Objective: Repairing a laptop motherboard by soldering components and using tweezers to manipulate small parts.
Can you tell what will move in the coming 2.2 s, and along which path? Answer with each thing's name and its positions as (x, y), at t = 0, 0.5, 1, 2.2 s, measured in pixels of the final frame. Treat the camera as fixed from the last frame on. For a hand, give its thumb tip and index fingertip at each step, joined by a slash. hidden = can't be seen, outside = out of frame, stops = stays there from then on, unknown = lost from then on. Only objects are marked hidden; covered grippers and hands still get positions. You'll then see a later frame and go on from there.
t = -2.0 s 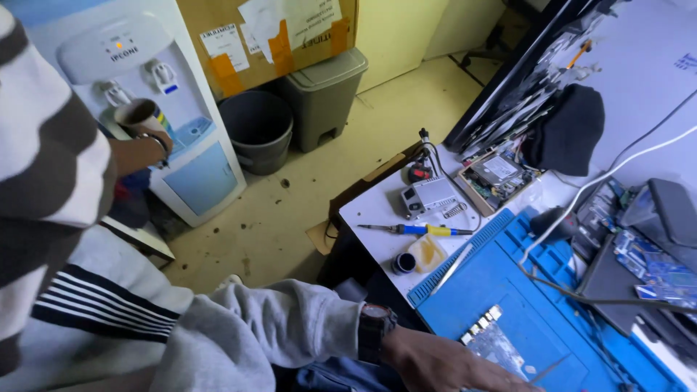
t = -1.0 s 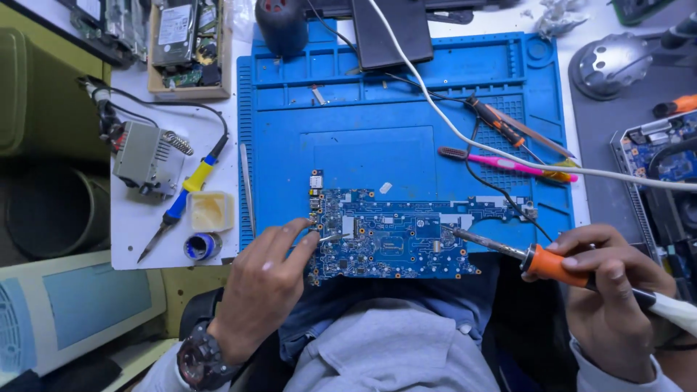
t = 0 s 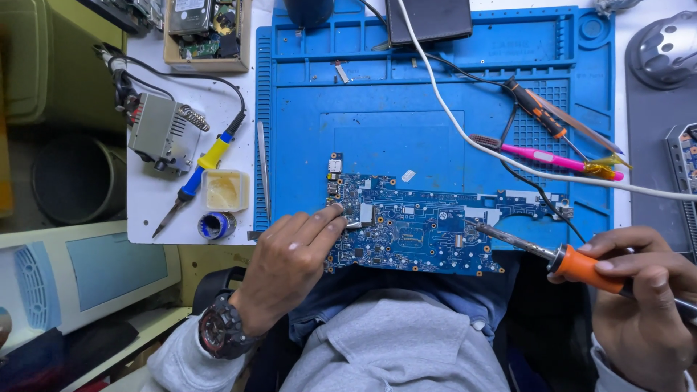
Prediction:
orange-handled soldering iron: (582, 268) (579, 267) (592, 256) (592, 270)
curved metal tweezers: (348, 225) (344, 228) (363, 230) (332, 211)
left hand: (333, 230)/(343, 218) (318, 227)/(333, 221) (371, 223)/(371, 194) (386, 204)/(370, 193)
right hand: (649, 264)/(602, 273) (648, 264)/(604, 273) (667, 254)/(614, 261) (634, 277)/(614, 269)

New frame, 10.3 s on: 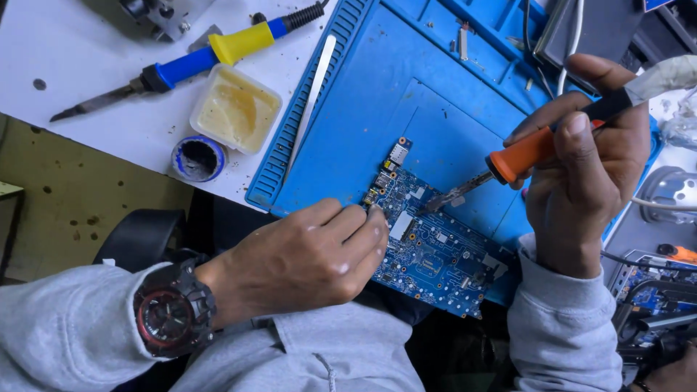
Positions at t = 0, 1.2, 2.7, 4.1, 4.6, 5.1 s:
orange-handled soldering iron: (525, 155) (515, 156) (500, 159) (598, 140) (596, 139) (606, 141)
curved metal tweezers: hidden (325, 222) (317, 219) (349, 261) (373, 254) (365, 250)
small black connector strip: (412, 229) (412, 229) (412, 229) hidden (381, 280) (377, 283)
left hand: (376, 234)/(375, 227) (370, 233)/(376, 218) (379, 233)/(374, 217) (393, 267)/(397, 261) (411, 298)/(419, 258) (407, 302)/(414, 264)
right hand: (576, 114)/(574, 64) (553, 122)/(563, 69) (532, 128)/(536, 113) (674, 122)/(616, 117) (676, 116)/(601, 120) (681, 107)/(644, 101)

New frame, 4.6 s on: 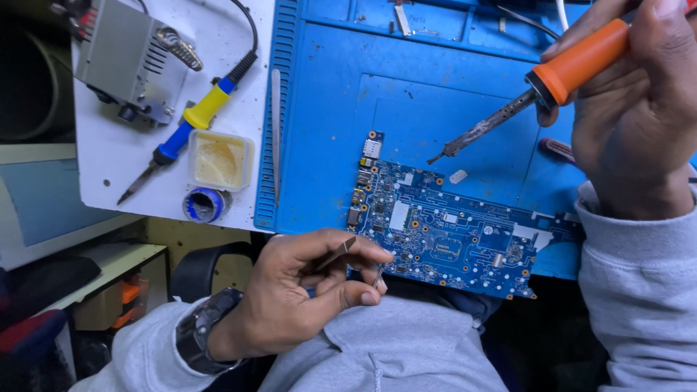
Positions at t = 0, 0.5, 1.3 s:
left hand: (380, 290)/(385, 250) (373, 294)/(381, 256) (368, 302)/(378, 261)
right hand: (659, 3)/(585, 38) outside outside/(605, 4)

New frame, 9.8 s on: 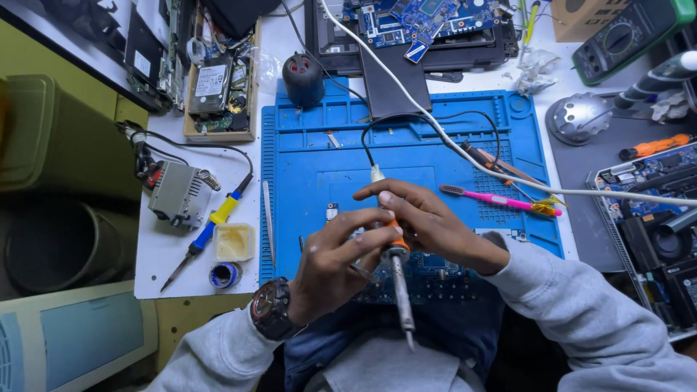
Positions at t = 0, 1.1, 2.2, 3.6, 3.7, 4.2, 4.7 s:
orange-handled soldering iron: (393, 236) (364, 226) stops
curved metal tweezers: (360, 272) (299, 224) stops
left hand: (385, 240)/(396, 233) (365, 233)/(352, 213) (369, 265)/(352, 211) (350, 281)/(352, 211) (352, 280)/(352, 211) stops
right hand: (379, 197)/(355, 200) (376, 233)/(368, 217) (380, 233)/(372, 219) (385, 232)/(376, 224) stops

